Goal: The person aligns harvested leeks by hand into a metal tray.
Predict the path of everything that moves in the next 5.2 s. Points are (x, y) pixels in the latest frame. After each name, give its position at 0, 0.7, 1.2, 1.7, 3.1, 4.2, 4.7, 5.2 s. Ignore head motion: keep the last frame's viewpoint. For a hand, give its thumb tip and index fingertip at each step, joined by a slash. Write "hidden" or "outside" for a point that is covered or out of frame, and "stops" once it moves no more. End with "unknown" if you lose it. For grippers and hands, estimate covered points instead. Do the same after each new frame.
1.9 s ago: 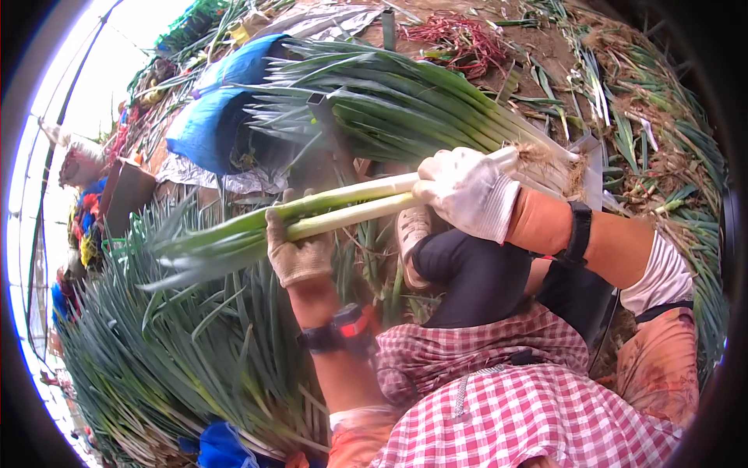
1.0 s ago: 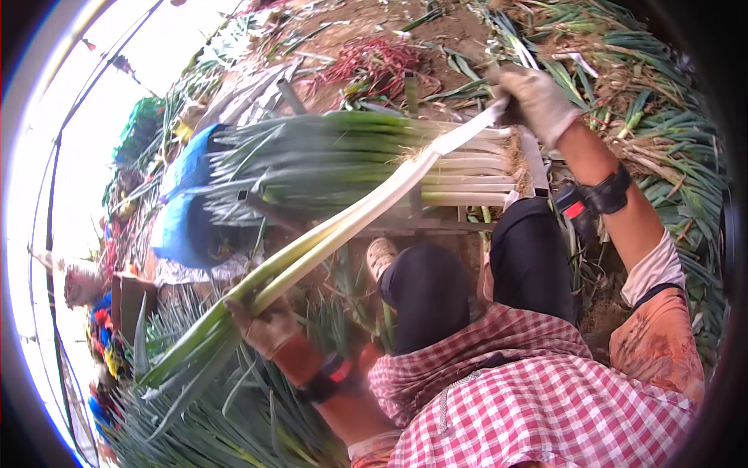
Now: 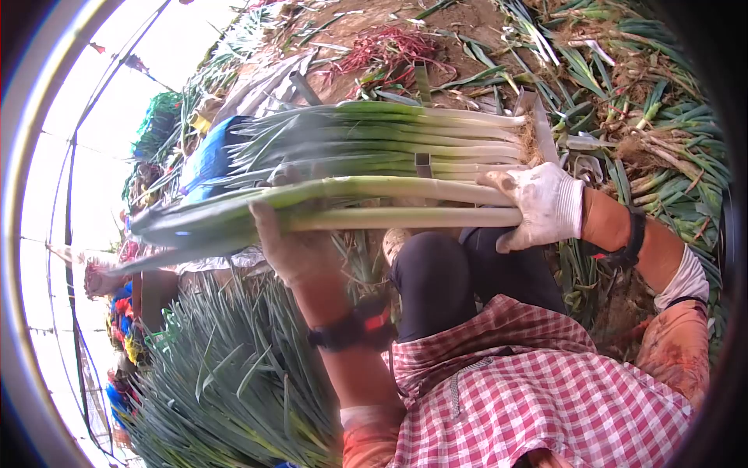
pair of long leeks: (339, 204) (402, 145) (401, 173) (389, 176) hidden hidden hidden hidden
leek with slender white stalk: hidden hidden hidden hidden hidden (351, 410) (382, 409) (308, 413)
thick leek with bushy roots: hidden hidden hidden hidden hidden (346, 418) (375, 409) (305, 420)
orange plastic bag: hidden hidden hidden hidden (396, 369) (396, 369) (396, 369) (340, 345)
left hand: (249, 208)/(270, 181) (304, 121)/(315, 122) (351, 180)/(318, 164) (376, 195)/(365, 164) (378, 415)/(359, 410) (358, 425)/(352, 427) (390, 421)/(375, 415) (320, 419)/(307, 416)
right hand: (497, 226)/(489, 185) (503, 156)/(498, 151) (503, 181)/(503, 178) (483, 193)/(485, 167) unknown

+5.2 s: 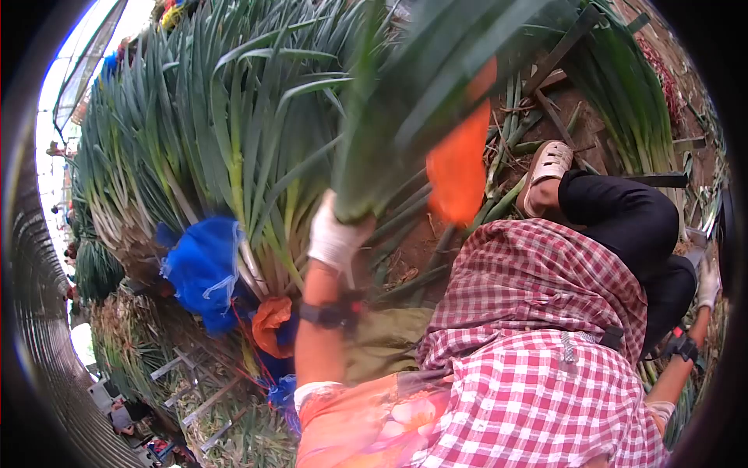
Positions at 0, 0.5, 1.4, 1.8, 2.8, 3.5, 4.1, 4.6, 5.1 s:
leek with slender white stalk: (365, 193) outside (475, 73) (531, 57) (641, 142) hidden hidden hidden hidden
thick leek with bushy roots: (349, 197) (334, 9) (441, 110) (431, 98) outside (659, 39) (675, 160) (669, 176) (661, 158)
orange plastic bag: (459, 164) (510, 44) (497, 99) stops
left hand: (372, 213)/(357, 195) outside (389, 33)/(423, 41) (397, 23)/(419, 35) unknown
right hand: (703, 264)/(705, 254) (556, 186)/(555, 117) (536, 137)/(519, 149) (574, 137)/(566, 126) (666, 237)/(664, 228) unknown

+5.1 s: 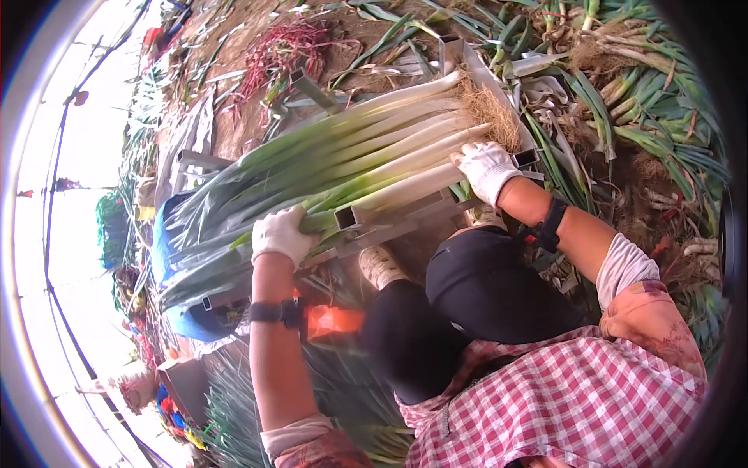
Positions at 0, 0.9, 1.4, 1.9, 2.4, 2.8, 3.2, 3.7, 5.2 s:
leek with broad green leaves: (351, 212) (322, 190) (287, 177) (255, 110) (303, 208) (365, 205) (359, 209) (359, 208) hidden
left hand: (319, 237)/(303, 222) (298, 199)/(311, 203) (255, 198)/(260, 193) (113, 326)/(116, 339) (197, 278)/(171, 265) (332, 227)/(330, 204) (333, 233)/(329, 214) (332, 229)/(317, 200) (407, 409)/(393, 410)
right hand: (466, 168)/(457, 159) (439, 180)/(442, 153) (394, 187)/(380, 150) (415, 115)/(399, 88) (395, 173)/(378, 150) (442, 187)/(429, 173) (434, 189)/(430, 170) (426, 171)/(427, 163) (440, 123)/(440, 109)

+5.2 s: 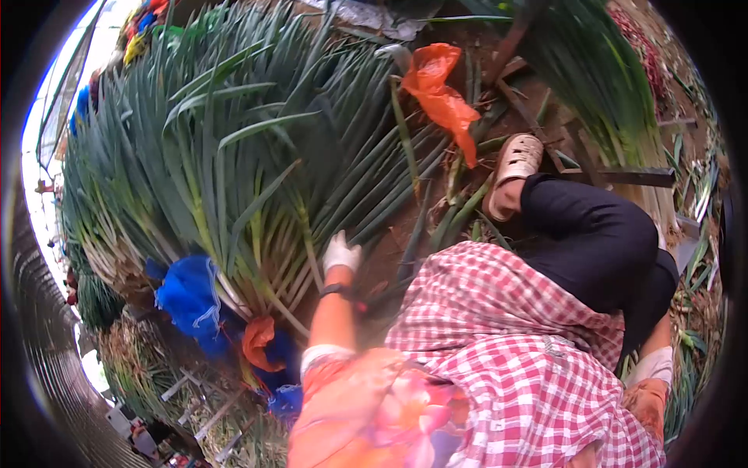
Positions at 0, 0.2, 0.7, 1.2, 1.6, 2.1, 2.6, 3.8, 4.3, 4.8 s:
small bunch of leeks: hidden hidden (316, 231) (318, 234) (298, 247) (201, 127) (296, 40) (406, 132) (385, 132) (426, 111)
thin small leek: hidden hidden hidden hidden hidden (308, 131) (310, 74) (387, 103) (426, 112) (432, 120)
left hand: (357, 247)/(340, 230) (328, 251)/(297, 248) (307, 248)/(301, 230) (317, 254)/(304, 239) (303, 266)/(285, 254) (173, 102)/(188, 66) (233, 9)/(253, 1) (402, 100)/(422, 111) (360, 76)/(373, 81) (396, 61)/(409, 67)
right hand: (640, 210)/(643, 207) (636, 201)/(640, 199) (636, 194)/(639, 191) (645, 205)/(648, 202) (669, 217)/(668, 213) (715, 236)/(697, 188) (451, 207)/(424, 165) (455, 205)/(455, 189) (453, 193)/(457, 190) (512, 210)/(512, 174)

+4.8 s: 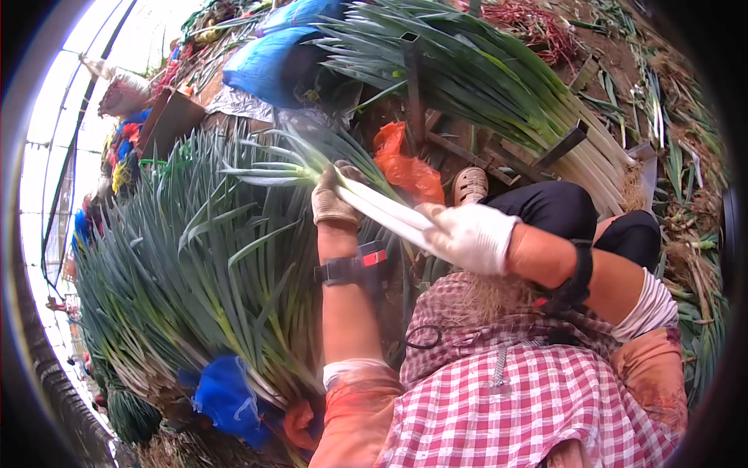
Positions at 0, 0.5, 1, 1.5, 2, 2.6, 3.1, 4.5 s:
small bunch of leeks: (356, 194) (374, 183) (458, 151) (579, 70) (563, 111) (547, 115) hidden hidden
thin small leek: (385, 192) (392, 197) (398, 201) (398, 201) (398, 201) (398, 201) (398, 201) (535, 73)
left hand: (328, 163)/(338, 165) (340, 145)/(349, 153) (287, 117)/(312, 98) outside (556, 95)/(552, 82) (542, 101)/(543, 92) (379, 213)/(375, 216) (513, 16)/(509, 17)
right hand: (427, 237)/(427, 212) (462, 242)/(463, 211) (615, 248)/(600, 188) (646, 165)/(641, 135) (613, 192)/(606, 177) (602, 188)/(599, 176) (622, 175)/(619, 168) (636, 142)/(628, 126)

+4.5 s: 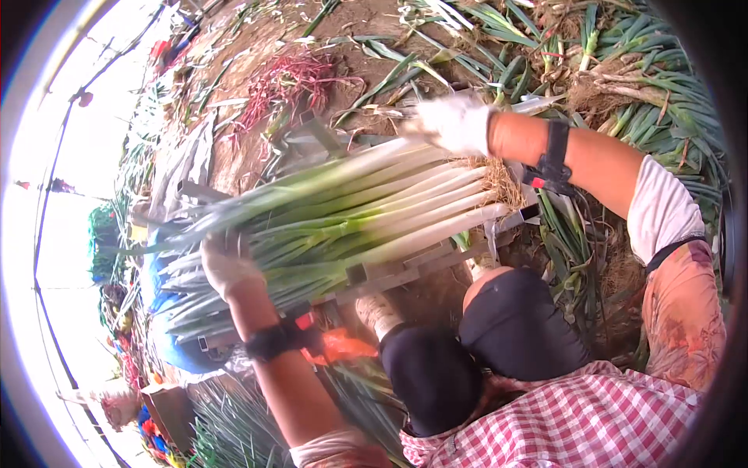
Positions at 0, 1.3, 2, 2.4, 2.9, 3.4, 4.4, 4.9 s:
pair of curved leeks: hidden outside (395, 452) (388, 453) outside (293, 459) (306, 450) (309, 446)
left hand: (207, 233)/(209, 227) (264, 458)/(258, 450) (415, 455)/(393, 460) (403, 463)/(394, 461) outside (285, 445)/(288, 436) (333, 456)/(333, 451) (327, 438)/(331, 433)
right hand: (431, 139)/(406, 133) (504, 152)/(492, 137) (561, 156)/(546, 118) (513, 288)/(505, 229) outside (339, 452)/(345, 441) (342, 447)/(341, 438) (355, 459)/(346, 446)

